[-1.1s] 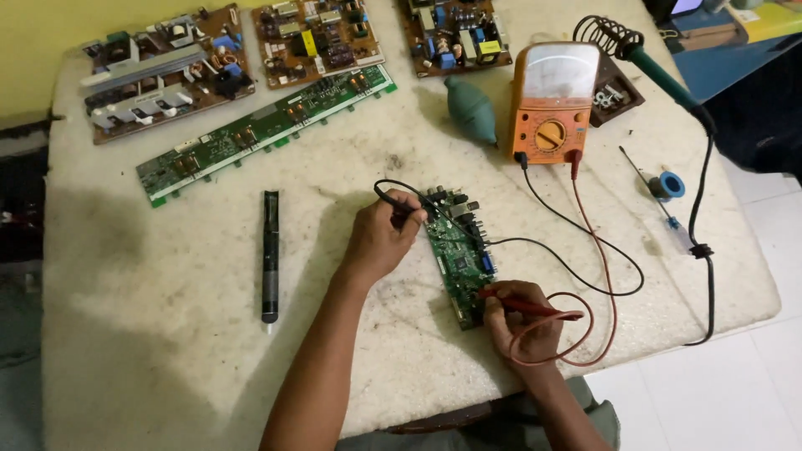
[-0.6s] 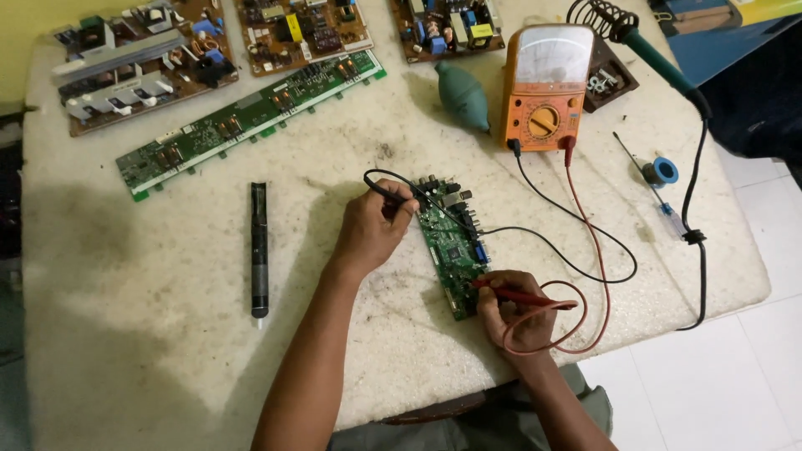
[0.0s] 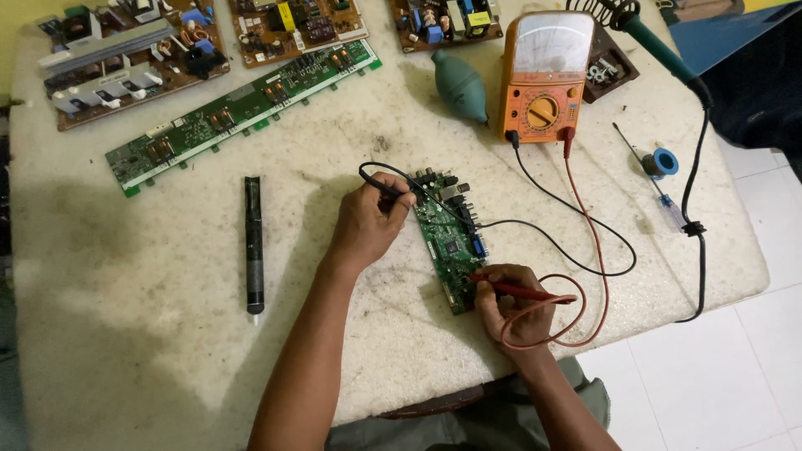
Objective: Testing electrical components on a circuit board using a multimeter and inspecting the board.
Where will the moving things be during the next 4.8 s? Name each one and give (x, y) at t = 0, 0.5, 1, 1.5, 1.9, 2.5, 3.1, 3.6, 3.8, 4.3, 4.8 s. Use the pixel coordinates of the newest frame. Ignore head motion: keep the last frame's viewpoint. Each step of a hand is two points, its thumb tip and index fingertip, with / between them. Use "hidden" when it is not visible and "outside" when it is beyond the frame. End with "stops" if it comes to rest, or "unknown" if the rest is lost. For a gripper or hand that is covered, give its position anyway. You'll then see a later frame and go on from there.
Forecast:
black multimeter probe: (387, 189) (388, 190) (387, 190) (385, 189) (384, 189) (387, 190) (388, 189) (388, 189) (386, 189) (387, 191) (453, 228)
red multimeter probe: (516, 289) (524, 295) (523, 293) (520, 292) (519, 292) (516, 263) (505, 266) (505, 267) (502, 266) (503, 268) (508, 249)
left hand: (407, 197)/(403, 193) (406, 196)/(404, 193) (407, 197)/(404, 193) (407, 197)/(402, 194) (407, 197)/(402, 194) (407, 196)/(403, 193) (408, 196)/(405, 193) (408, 195)/(404, 193) (408, 196)/(404, 192) (406, 197)/(403, 194) (467, 238)/(469, 231)
right hand: (479, 281)/(488, 278) (489, 285)/(504, 284) (486, 285)/(499, 285) (486, 285)/(498, 284) (487, 285)/(499, 284) (476, 252)/(487, 252) (470, 252)/(479, 249) (473, 253)/(480, 251) (472, 254)/(479, 252) (468, 255)/(476, 253) (503, 263)/(502, 218)

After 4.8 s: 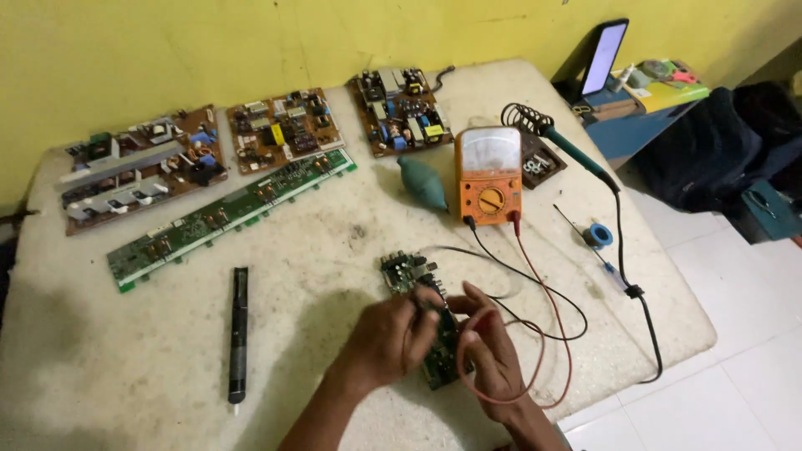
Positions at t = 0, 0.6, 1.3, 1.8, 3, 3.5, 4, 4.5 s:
small green circuit board with ports: (422, 319) (430, 324) (410, 308) (397, 254) (386, 250) (381, 251) stops
black multimeter probe: (424, 304) (534, 313) (545, 310) stops
red multimeter probe: (474, 321) (549, 338) (566, 362) stops
left hand: (433, 313)/(437, 306) (402, 280)/(392, 254) (364, 266)/(353, 269) (331, 259)/(324, 254) (328, 246)/(323, 239) (325, 247)/(317, 238) (420, 243)/(408, 225) (402, 240)/(406, 213)
right hand: (467, 334)/(464, 293) (525, 331)/(536, 290) (641, 378)/(546, 348) (451, 241)/(461, 230) (426, 235)/(436, 211) (417, 255)/(436, 215) (425, 256)/(431, 212) (425, 255)/(430, 212)

